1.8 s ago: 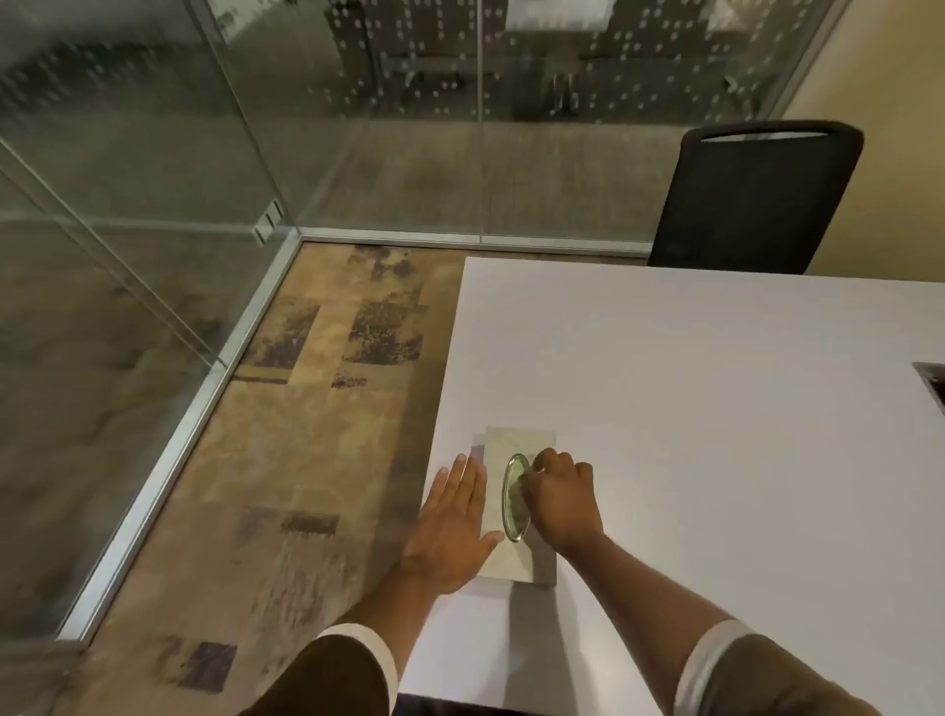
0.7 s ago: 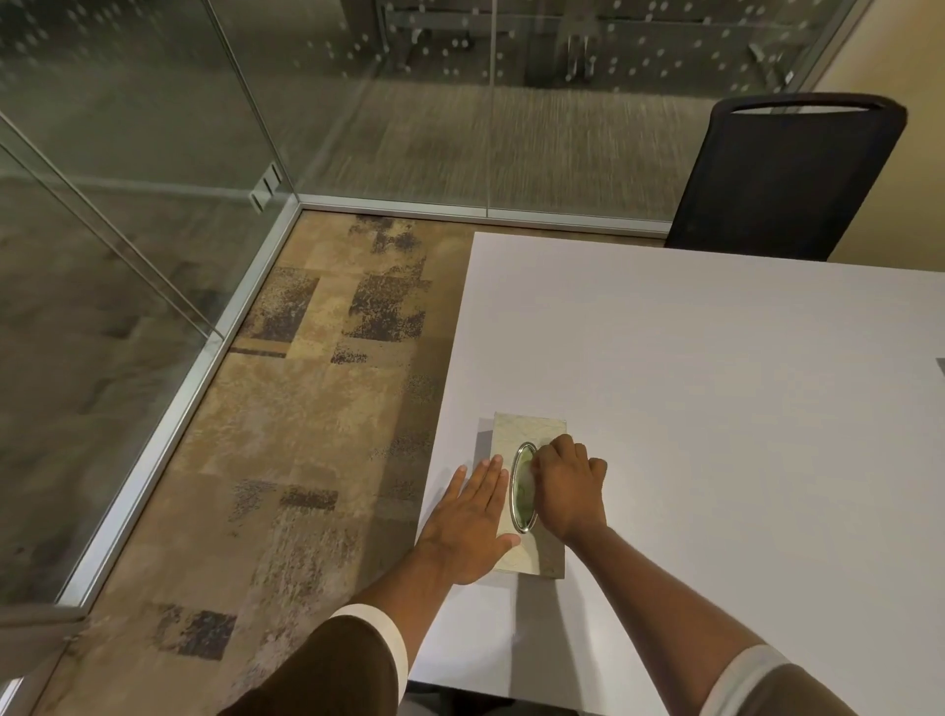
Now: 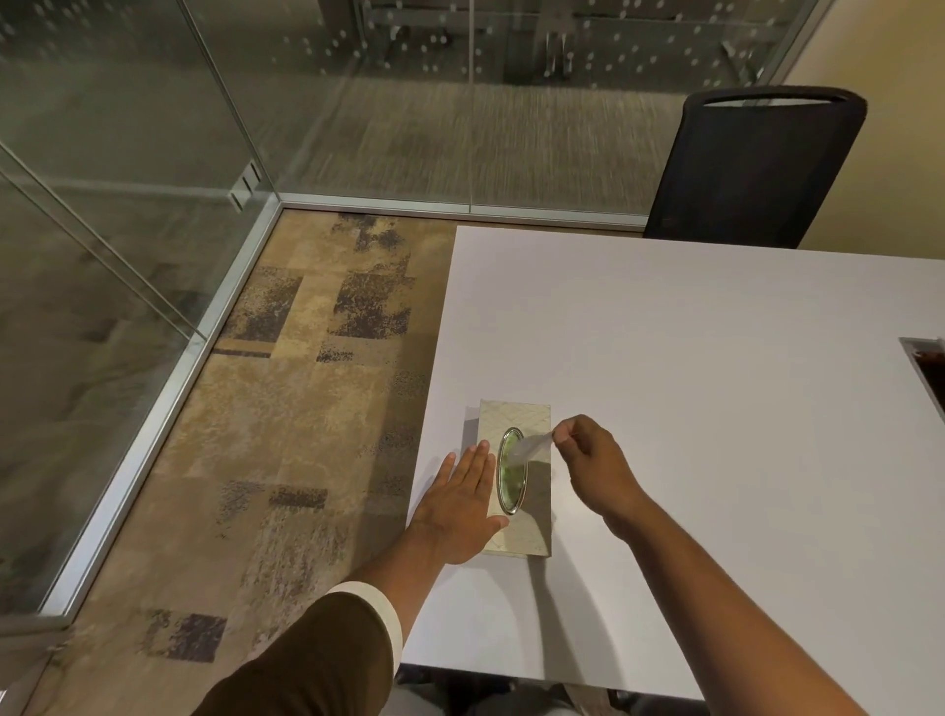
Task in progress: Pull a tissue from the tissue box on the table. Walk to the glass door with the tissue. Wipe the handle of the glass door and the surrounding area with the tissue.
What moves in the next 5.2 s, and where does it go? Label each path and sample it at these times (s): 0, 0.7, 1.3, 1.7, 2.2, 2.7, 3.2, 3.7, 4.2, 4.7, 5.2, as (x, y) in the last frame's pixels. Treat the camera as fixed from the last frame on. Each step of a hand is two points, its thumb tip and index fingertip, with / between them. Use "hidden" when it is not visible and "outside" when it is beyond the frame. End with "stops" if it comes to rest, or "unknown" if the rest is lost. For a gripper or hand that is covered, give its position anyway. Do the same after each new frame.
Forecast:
white tissue: (529, 446) (558, 456) (449, 517) (287, 556) outside outside outside outside hidden hidden hidden
left hand: (506, 512)/(488, 450) (526, 514)/(502, 450) (431, 514)/(440, 497) (257, 569)/(289, 537) outside/(8, 675) outside outside outside unknown
right hand: (562, 431)/(554, 446) (590, 442)/(583, 455) (466, 470)/(461, 478) (318, 624)/(321, 601) outside outside outside outside unknown

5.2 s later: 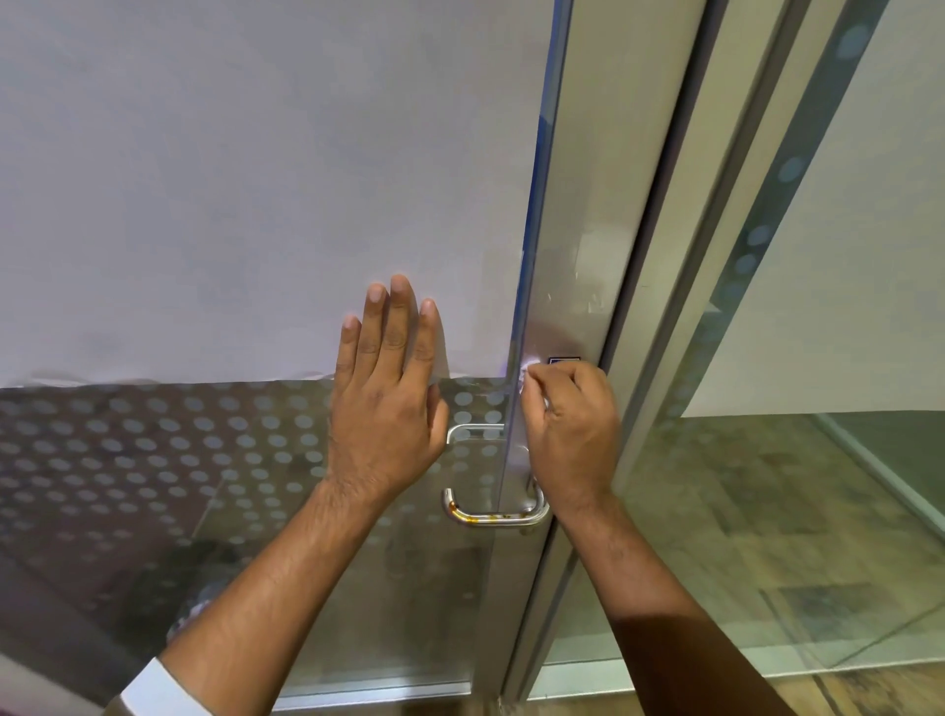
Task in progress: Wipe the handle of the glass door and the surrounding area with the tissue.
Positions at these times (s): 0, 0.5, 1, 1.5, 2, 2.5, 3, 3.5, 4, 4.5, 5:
white tissue: (527, 373) (527, 369) (533, 372) (524, 418) (537, 391) (522, 379) (546, 356) (529, 391) (534, 410) (544, 363) (519, 395)
left hand: (421, 387)/(413, 295) (438, 379)/(412, 297) (432, 327)/(413, 255) stops
right hand: (540, 375)/(537, 380) (537, 377)/(537, 378) (539, 378)/(541, 377) (529, 423)/(532, 422) (542, 395)/(543, 394) (532, 382)/(535, 382) (557, 359)/(555, 359) (538, 402)/(538, 402) (541, 415)/(542, 414) (549, 369)/(550, 373) (529, 395)/(533, 401)

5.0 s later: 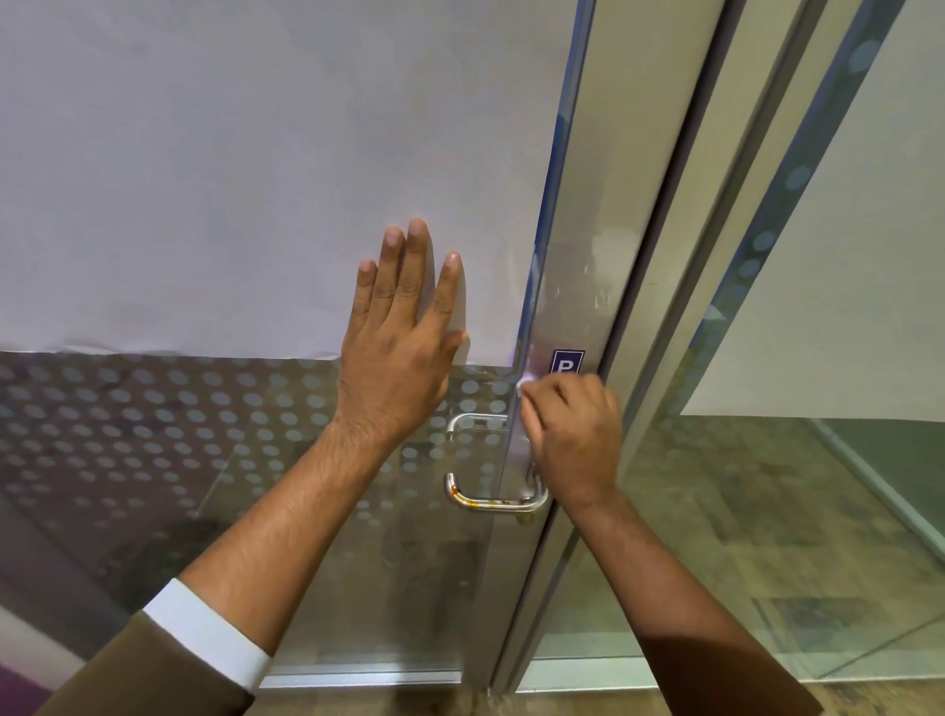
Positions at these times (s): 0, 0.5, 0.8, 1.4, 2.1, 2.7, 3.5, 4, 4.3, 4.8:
white tissue: (524, 385) (529, 405) (530, 420) (539, 482) (526, 498) (505, 502) (490, 507) (481, 506) (460, 501) (459, 493)
left hand: (450, 318)/(432, 246) (451, 316)/(431, 244) (451, 317)/(433, 246) (433, 323)/(432, 245) (397, 415)/(405, 349) (438, 427)/(406, 351) (424, 377)/(381, 307) stops
right hand: (534, 385)/(537, 391) (539, 401)/(542, 405) (538, 429)/(537, 429) (551, 478)/(536, 481) (529, 500)/(528, 502) (506, 510)/(508, 506) (506, 524)/(491, 518) (483, 522)/(489, 514) (481, 519)/(482, 519) (465, 514)/(477, 513)

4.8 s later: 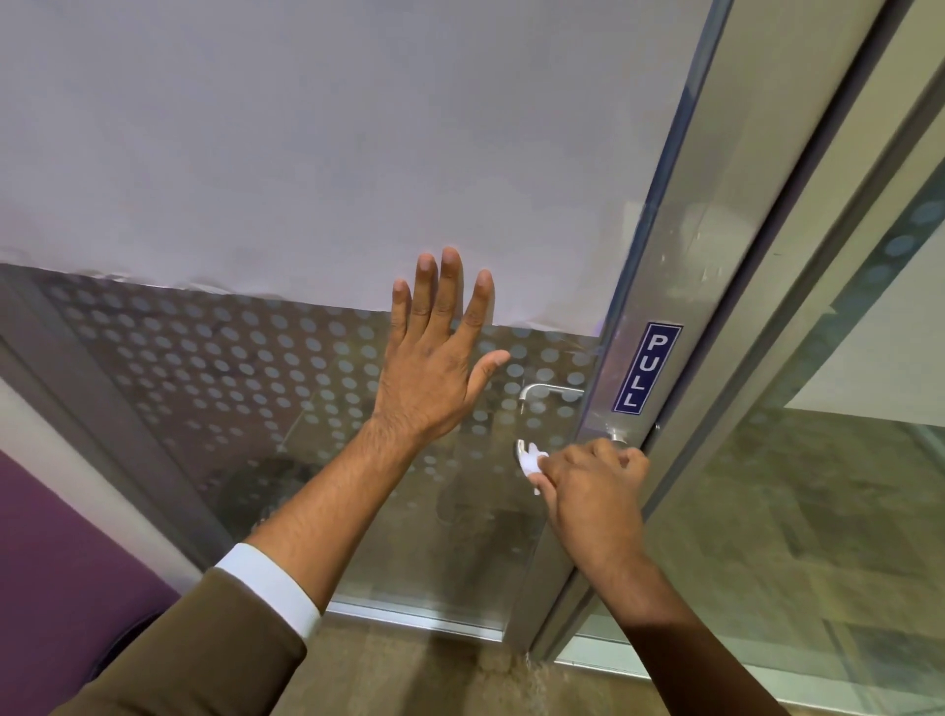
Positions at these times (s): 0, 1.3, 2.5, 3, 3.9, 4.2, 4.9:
white tissue: (530, 461) (512, 444) (523, 453) (529, 456) (553, 468) (572, 472) (608, 478)
right hand: (535, 481)/(547, 482) (521, 465)/(520, 460) (535, 486)/(527, 469) (552, 501)/(537, 449) (553, 497)/(546, 456) (575, 494)/(567, 462) (604, 487)/(597, 469)

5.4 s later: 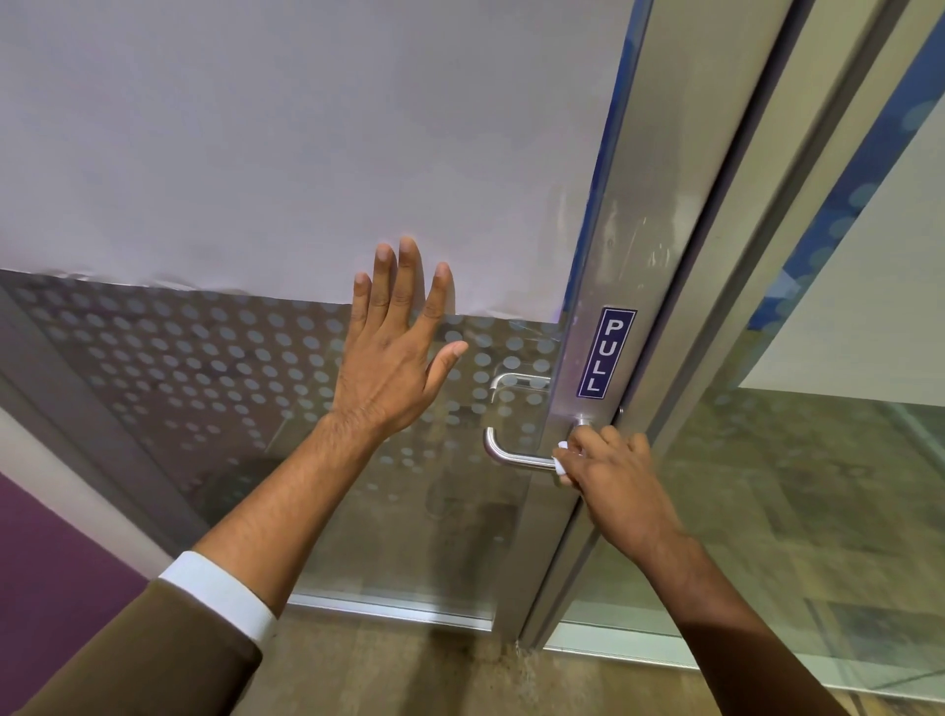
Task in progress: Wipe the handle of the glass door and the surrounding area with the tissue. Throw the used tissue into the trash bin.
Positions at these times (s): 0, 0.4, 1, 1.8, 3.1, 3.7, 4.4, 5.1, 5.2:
white tissue: (561, 459) (487, 439) (475, 434) (489, 434) (580, 445) (560, 470) (471, 541) (207, 675) (159, 701)
left hand: (460, 332)/(430, 261) (460, 333)/(429, 262) (458, 335)/(431, 263) (459, 333)/(430, 263) (460, 335)/(431, 261) (462, 338)/(431, 264) (392, 558)/(351, 503) outside outside
right hand: (575, 476)/(568, 466) (491, 460)/(492, 456) (485, 438)/(483, 450) (488, 437)/(491, 436) (579, 445)/(580, 443) (574, 452)/(555, 460) (485, 543)/(466, 541) (201, 685)/(215, 686) (154, 705)/(176, 709)

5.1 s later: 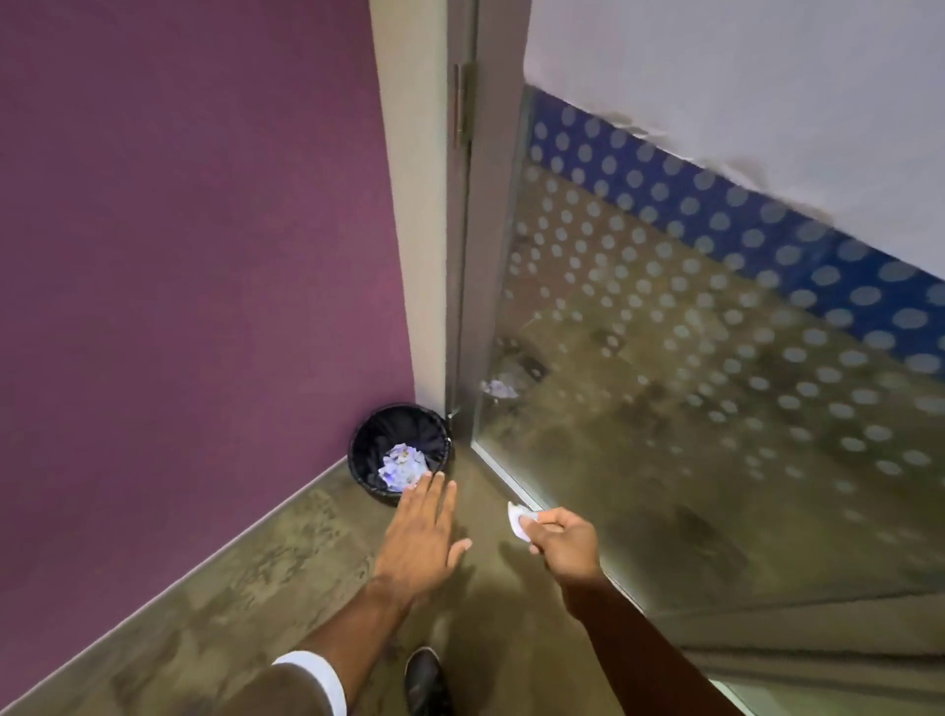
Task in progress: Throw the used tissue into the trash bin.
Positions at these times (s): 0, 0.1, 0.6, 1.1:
white tissue: (521, 520) (484, 510) (411, 477) (398, 439)
left hand: (459, 559)/(438, 502) (423, 556)/(404, 499) (368, 506)/(337, 482) (370, 477)/(342, 459)
right hand: (515, 523)/(525, 533) (481, 511)/(491, 525) (409, 471)/(411, 480) (408, 440)/(404, 435)

